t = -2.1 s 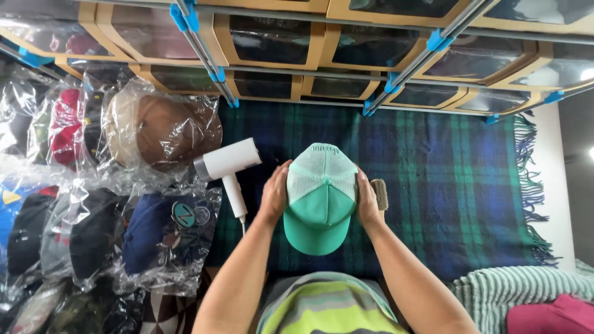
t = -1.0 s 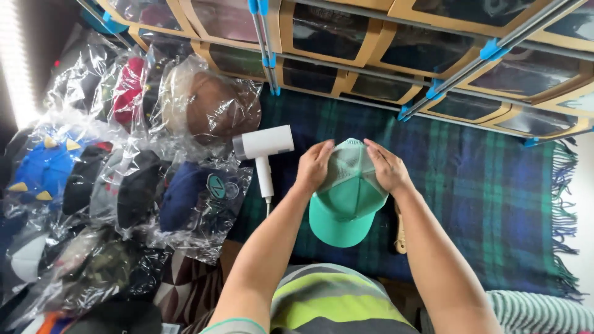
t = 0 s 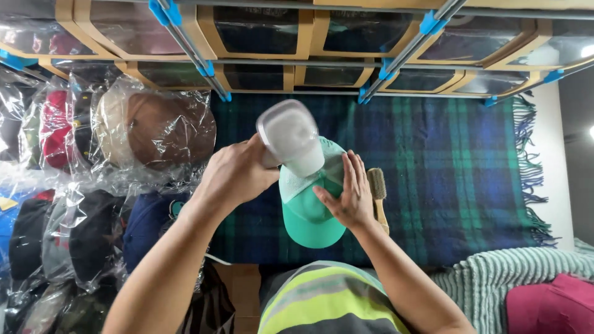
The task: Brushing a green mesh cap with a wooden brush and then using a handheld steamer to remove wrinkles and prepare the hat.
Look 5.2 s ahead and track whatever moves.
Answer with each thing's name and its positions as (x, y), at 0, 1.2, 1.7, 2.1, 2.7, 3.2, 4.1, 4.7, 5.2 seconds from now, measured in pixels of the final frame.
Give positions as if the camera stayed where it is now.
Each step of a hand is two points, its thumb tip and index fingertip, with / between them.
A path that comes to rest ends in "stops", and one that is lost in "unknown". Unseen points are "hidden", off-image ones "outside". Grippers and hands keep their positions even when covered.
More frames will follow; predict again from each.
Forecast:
white handheld steamer: (291, 139) (340, 134) (340, 119) (329, 115) (274, 125) (346, 108) (283, 116) (276, 150) (251, 158)
left hand: (280, 171)/(266, 150) (309, 152)/(305, 131) (314, 138)/(308, 120) (308, 133)/(300, 121) (264, 146)/(255, 134) (328, 116)/(320, 106) (271, 137)/(264, 126) (272, 181)/(255, 164) (254, 188)/(242, 191)
right hand: (313, 191)/(345, 156) (312, 191)/(352, 156) (314, 192)/(353, 157) (316, 191)/(354, 155) (318, 195)/(356, 159) (315, 193)/(353, 158) (323, 167)/(342, 145) (331, 151)/(335, 140) (336, 150)/(335, 138)

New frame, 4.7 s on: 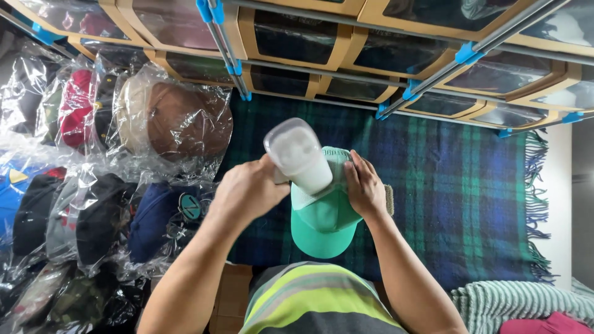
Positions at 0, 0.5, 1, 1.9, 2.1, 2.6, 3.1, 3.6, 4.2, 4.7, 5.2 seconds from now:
white handheld steamer: (299, 157) (270, 160) (312, 171) (258, 188) (271, 155) (289, 133) (292, 129) (324, 134) (340, 145) (335, 143) (338, 139)
left hand: (290, 187)/(274, 167) (268, 190)/(254, 191) (298, 196)/(282, 188) (261, 204)/(257, 200) (263, 175)/(260, 175) (283, 149)/(274, 146) (277, 151)/(271, 141) (297, 158)/(288, 145) (311, 171)/(302, 145) (311, 170)/(298, 144) (308, 157)/(302, 143)
right hand: (347, 162)/(351, 151) (352, 162)/(351, 149) (352, 163)/(353, 151) (354, 162)/(353, 151) (354, 163)/(353, 151) (351, 165)/(351, 151) (352, 164)/(351, 152) (354, 158)/(349, 151) (358, 159)/(353, 157) stops

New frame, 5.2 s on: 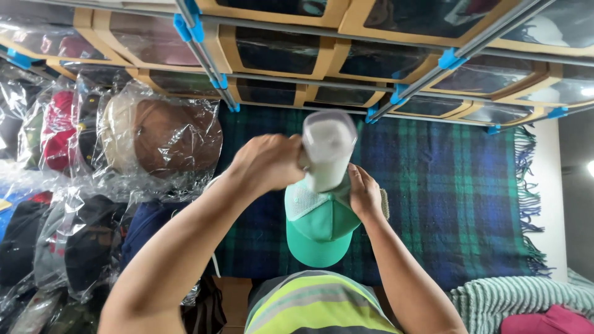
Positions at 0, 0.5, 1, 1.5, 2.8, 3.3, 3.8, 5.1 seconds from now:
white handheld steamer: (328, 149) (268, 151) (268, 154) (309, 154) (253, 224) (264, 157) (324, 147) (377, 164)
left hand: (298, 169)/(292, 155) (258, 170)/(254, 171) (263, 170)/(256, 172) (292, 186)/(279, 169) (263, 242)/(259, 241) (259, 176)/(257, 177) (301, 174)/(291, 162) (319, 155)/(323, 156)
right hand: (353, 165)/(346, 163) (354, 164)/(346, 164) (354, 162)/(345, 163) (341, 173)/(339, 164) (343, 170)/(343, 159) (342, 170)/(343, 159) (353, 171)/(348, 160) (384, 195)/(388, 172)

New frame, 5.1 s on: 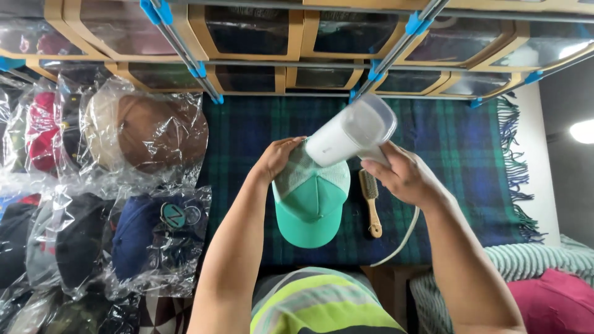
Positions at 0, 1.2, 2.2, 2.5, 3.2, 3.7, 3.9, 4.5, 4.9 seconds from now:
white handheld steamer: (352, 133) (354, 116) (356, 124) (362, 144) (360, 145) (386, 185) (373, 155) (363, 116) (375, 173)
left hand: (301, 136)/(306, 138) (297, 138)/(300, 142) (297, 138)/(304, 140) (297, 138)/(305, 140) (295, 137)/(303, 139) (283, 153)/(284, 142) (291, 168)/(286, 150) stops
right hand: (361, 161)/(364, 140) (374, 123)/(372, 124) (377, 133)/(371, 138) (381, 148)/(379, 156) (380, 153)/(376, 160) (391, 213)/(390, 202) (377, 187)/(385, 178) (373, 140)/(376, 135) (388, 186)/(379, 190)

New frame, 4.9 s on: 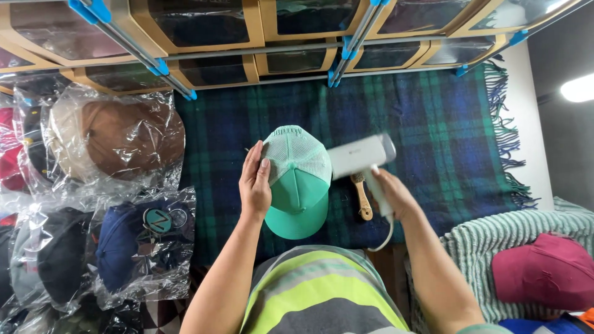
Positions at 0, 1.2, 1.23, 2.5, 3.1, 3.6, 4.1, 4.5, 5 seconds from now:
white handheld steamer: (361, 158) (344, 146) (339, 142) (368, 206) (346, 197) (348, 181) (352, 226) (354, 213) (351, 202)
left hand: (266, 161)/(260, 144) (267, 163)/(262, 145) (267, 163)/(262, 145) (249, 190)/(249, 175) (265, 202)/(272, 207) stops
right hand: (375, 170)/(367, 175) (347, 180)/(356, 165) (342, 175)/(351, 158) (375, 234)/(370, 245) (343, 229)/(358, 225) (340, 212)/(354, 213) (341, 246)/(335, 233) (340, 231)/(342, 226) (347, 228)/(349, 224)

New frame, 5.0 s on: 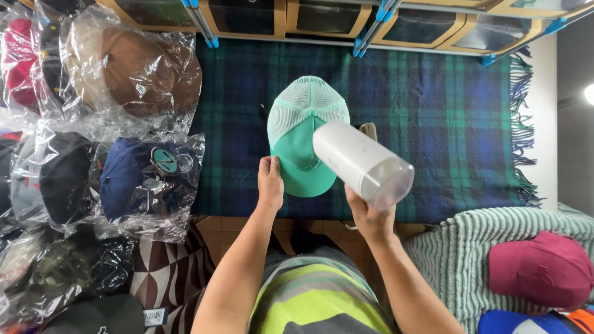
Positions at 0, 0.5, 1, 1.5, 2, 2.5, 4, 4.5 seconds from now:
white handheld steamer: (363, 165) (355, 139) (360, 191) (363, 182) (392, 129) (317, 167) (263, 171) (271, 193)
green mesh cap: (307, 136) (305, 137) (308, 135) (308, 133) (307, 135) (312, 123) (307, 136) (305, 134)
left hand: (272, 157)/(278, 162) (273, 158)/(279, 163) (272, 157)/(278, 162) (273, 156)/(279, 161) (274, 157)/(280, 162) (325, 208)/(312, 184) (285, 188)/(282, 199) (288, 203)/(299, 210)
right hand: (354, 191)/(358, 186) (341, 167)/(362, 178) (342, 206)/(333, 219) (345, 193)/(341, 199) (368, 151)/(378, 167) (296, 206)/(302, 194) (313, 89)/(309, 78) (315, 88)/(311, 78)

